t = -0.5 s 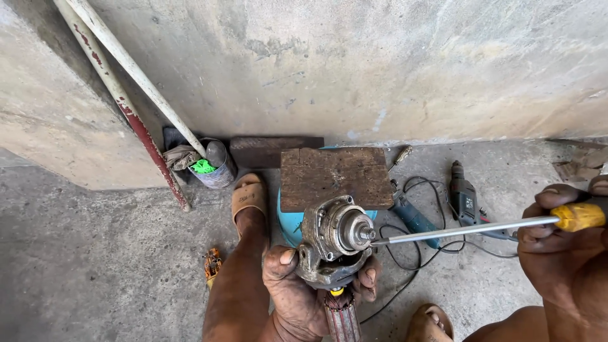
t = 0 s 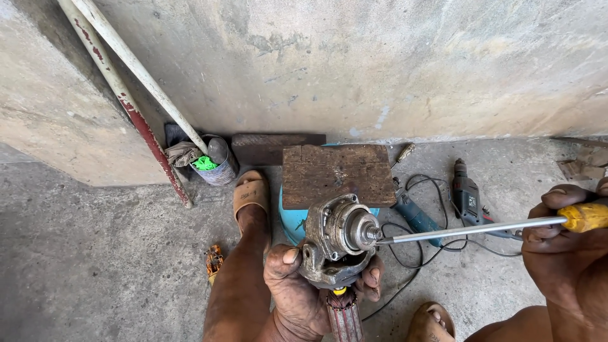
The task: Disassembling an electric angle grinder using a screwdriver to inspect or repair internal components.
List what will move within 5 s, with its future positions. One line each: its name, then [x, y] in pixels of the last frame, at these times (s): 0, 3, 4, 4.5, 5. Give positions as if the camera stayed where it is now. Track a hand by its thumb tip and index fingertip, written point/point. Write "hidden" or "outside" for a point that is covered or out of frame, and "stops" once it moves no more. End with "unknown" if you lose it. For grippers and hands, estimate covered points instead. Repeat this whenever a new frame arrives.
metal grinder gear head with armature: [337, 257] [336, 237] [336, 238] [336, 239] [330, 237]
yellow and black screwdriver: [538, 222] [508, 219] [511, 222] [509, 225] [497, 226]
left hand: [294, 256]/[362, 229] [308, 241]/[339, 211] [309, 242]/[336, 210] [309, 243]/[336, 210] [301, 241]/[332, 212]
right hand: outside/[604, 194] outside/[582, 203] outside/[589, 213] outside/[587, 217] outside/[605, 192]

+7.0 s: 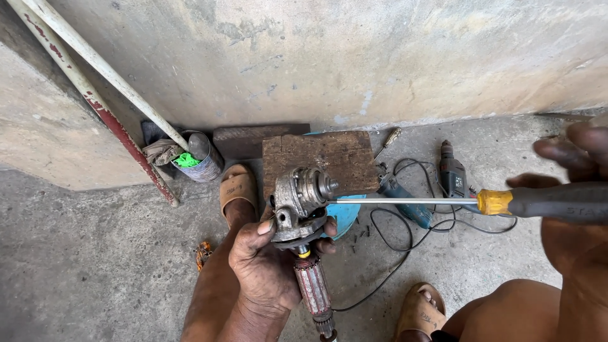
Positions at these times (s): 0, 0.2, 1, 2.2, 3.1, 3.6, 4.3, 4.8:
right hand: [592, 253]/[573, 156] [594, 203]/[568, 181] [607, 213]/[552, 184] outside/[571, 159] outside/[563, 176] [599, 182]/[564, 174] [586, 207]/[543, 177] [581, 206]/[572, 156]

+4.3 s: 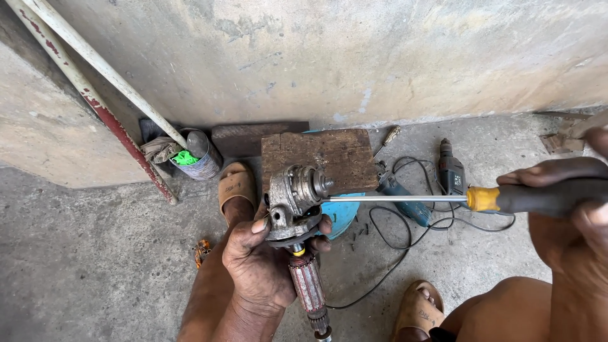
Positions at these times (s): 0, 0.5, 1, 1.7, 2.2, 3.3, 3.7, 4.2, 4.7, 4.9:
yellow and black screwdriver: [465, 199] [463, 200] [466, 198] [459, 202] [455, 198] [466, 200] [452, 207] [457, 196] [459, 197] [454, 198]
left hand: [262, 228]/[299, 197] [262, 226]/[301, 199] [265, 228]/[301, 196] [258, 226]/[295, 196] [254, 227]/[292, 198] [267, 228]/[297, 201] [253, 223]/[280, 198] [257, 227]/[288, 196] stops
right hand: [586, 204]/[543, 175] [580, 204]/[572, 154] [587, 198]/[542, 177] [570, 198]/[550, 172] [555, 195]/[540, 170] [589, 202]/[580, 136] [565, 221]/[543, 177] [572, 202]/[572, 144] [572, 206]/[568, 154] [568, 197]/[537, 172]

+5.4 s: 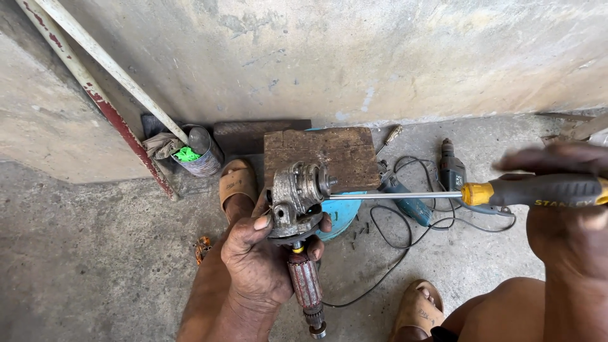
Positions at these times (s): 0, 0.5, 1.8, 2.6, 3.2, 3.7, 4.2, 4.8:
metal grinder gear head with armature: [296, 218] [292, 214] [295, 218] [299, 219] [319, 234] [310, 221] [305, 227] [311, 229]
yellow and black screwdriver: [464, 194] [458, 190] [458, 193] [463, 233] [492, 243] [481, 229] [479, 242] [481, 245]
left hand: [263, 223]/[293, 191] [261, 221]/[291, 194] [266, 223]/[288, 193] [278, 209]/[301, 166] [304, 223]/[324, 178] [292, 213]/[313, 170] [284, 215]/[310, 170] [290, 220]/[315, 174]
right hand: [582, 197]/[558, 151] [578, 214]/[567, 143] [561, 173]/[536, 175] [496, 258]/[516, 223] [515, 259]/[529, 238] [504, 259]/[523, 228] [512, 264]/[514, 242] [507, 274]/[502, 242]

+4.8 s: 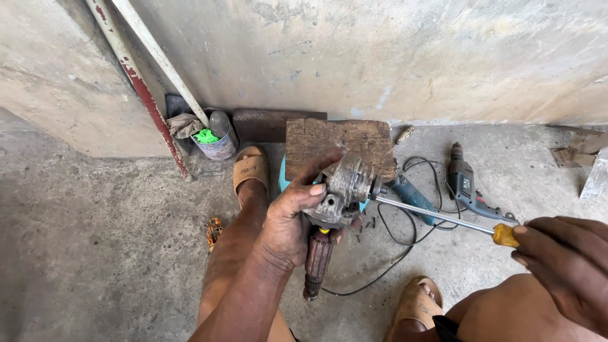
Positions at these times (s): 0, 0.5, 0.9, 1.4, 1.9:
metal grinder gear head with armature: [336, 206] [337, 217] [334, 211] [343, 221] [348, 219]
yellow and black screwdriver: [494, 233] [490, 258] [492, 242] [498, 265] [504, 255]
left hand: [320, 194]/[342, 156] [327, 206]/[350, 162] [320, 195]/[342, 155] [332, 209]/[353, 168] [335, 195]/[350, 175]
right hand: [516, 260]/[515, 229] [522, 278]/[501, 248] [535, 260]/[496, 247] [528, 278]/[499, 250] [540, 277]/[512, 259]

